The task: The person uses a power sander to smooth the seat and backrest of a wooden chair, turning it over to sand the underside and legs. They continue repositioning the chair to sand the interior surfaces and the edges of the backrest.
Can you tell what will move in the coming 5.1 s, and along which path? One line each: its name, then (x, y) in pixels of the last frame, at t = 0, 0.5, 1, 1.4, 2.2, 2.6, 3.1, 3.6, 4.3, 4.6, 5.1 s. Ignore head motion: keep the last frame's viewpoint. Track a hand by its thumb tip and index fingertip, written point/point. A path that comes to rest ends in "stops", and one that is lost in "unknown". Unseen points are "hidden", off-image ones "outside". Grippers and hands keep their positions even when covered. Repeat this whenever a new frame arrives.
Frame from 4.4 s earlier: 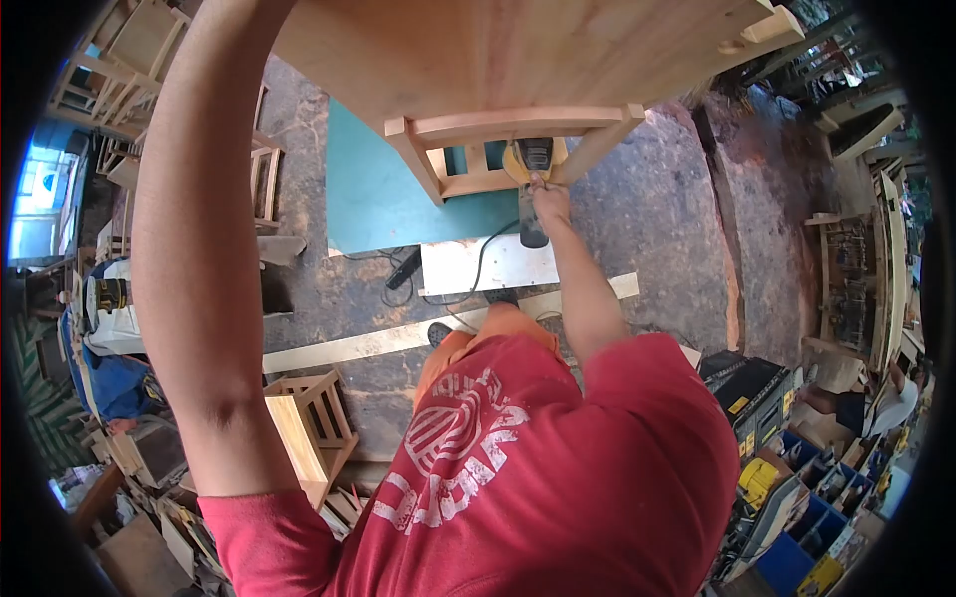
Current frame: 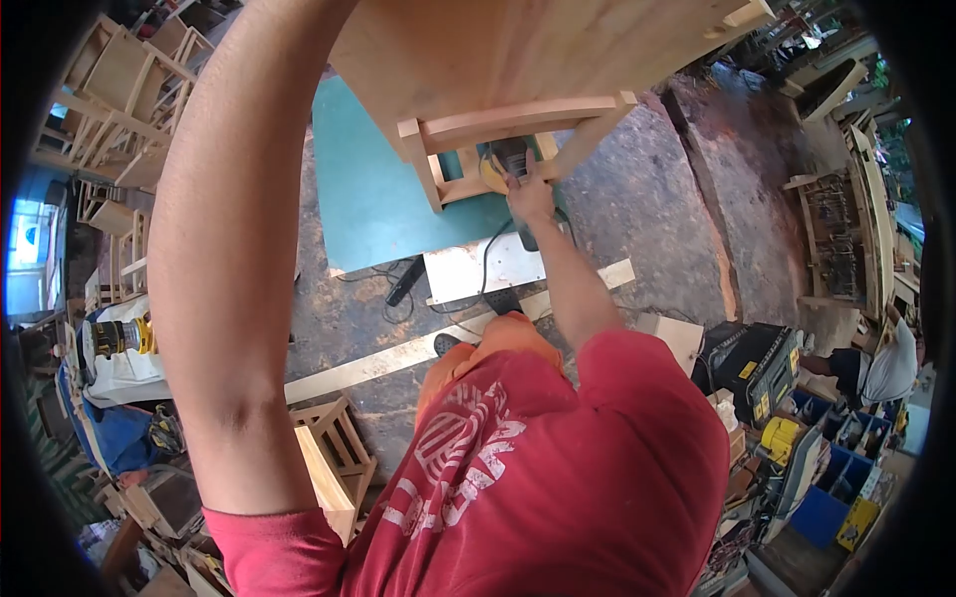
yellow and black power sander: hidden hidden (594, 238) (636, 133) (563, 112) (569, 109) (566, 105) (563, 104) (534, 81) (544, 103) (529, 105)

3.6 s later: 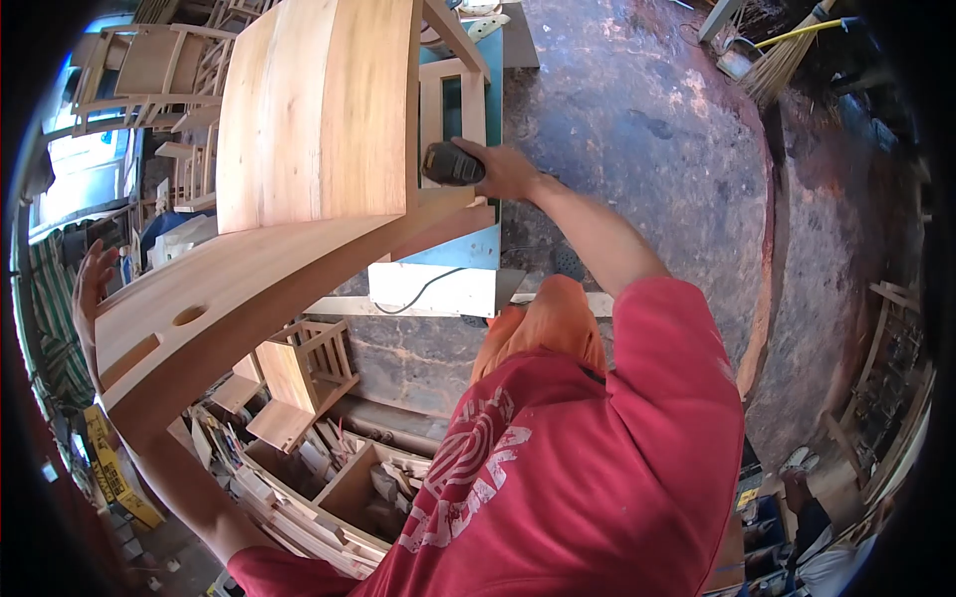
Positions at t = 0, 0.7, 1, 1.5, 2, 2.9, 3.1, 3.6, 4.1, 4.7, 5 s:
yellow and black power sander: (453, 164) (432, 123) (430, 160) (425, 155) (422, 155) (416, 155) (410, 170) (398, 178) hidden hidden hidden
left hand: (111, 290)/(94, 247) (107, 288)/(98, 250) (90, 277)/(96, 251) (90, 269)/(99, 251) (90, 276)/(96, 248) (93, 275)/(99, 251) (99, 271)/(102, 245) unknown
right hand: (463, 186)/(458, 137) (428, 146)/(422, 102) (428, 179)/(414, 136) (416, 176)/(405, 134) (413, 115)/(411, 77) (420, 177)/(409, 135) (418, 191)/(402, 150) (402, 187)/(382, 173) (368, 113)/(371, 106) (392, 104)/(392, 95) (406, 84)/(415, 52)

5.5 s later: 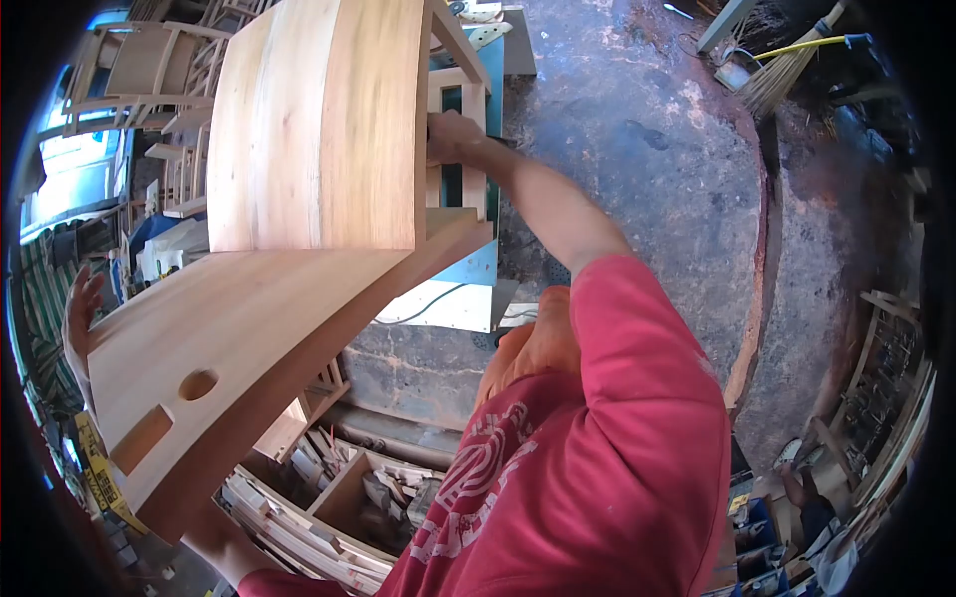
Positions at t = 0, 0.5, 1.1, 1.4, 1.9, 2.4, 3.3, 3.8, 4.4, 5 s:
yellow and black power sander: (430, 137) (439, 131) (457, 161) (461, 118) (489, 186) (425, 288) (342, 437) (376, 444) (388, 461) (350, 475)
left hand: (91, 309)/(88, 275) (104, 315)/(86, 269) (88, 302)/(83, 266) (92, 302)/(85, 266) (74, 297)/(81, 267) unknown
right hand: (417, 158)/(416, 112) (430, 153)/(431, 106) (464, 191)/(458, 135) (465, 142)/(467, 91) (493, 212)/(492, 153) unknown

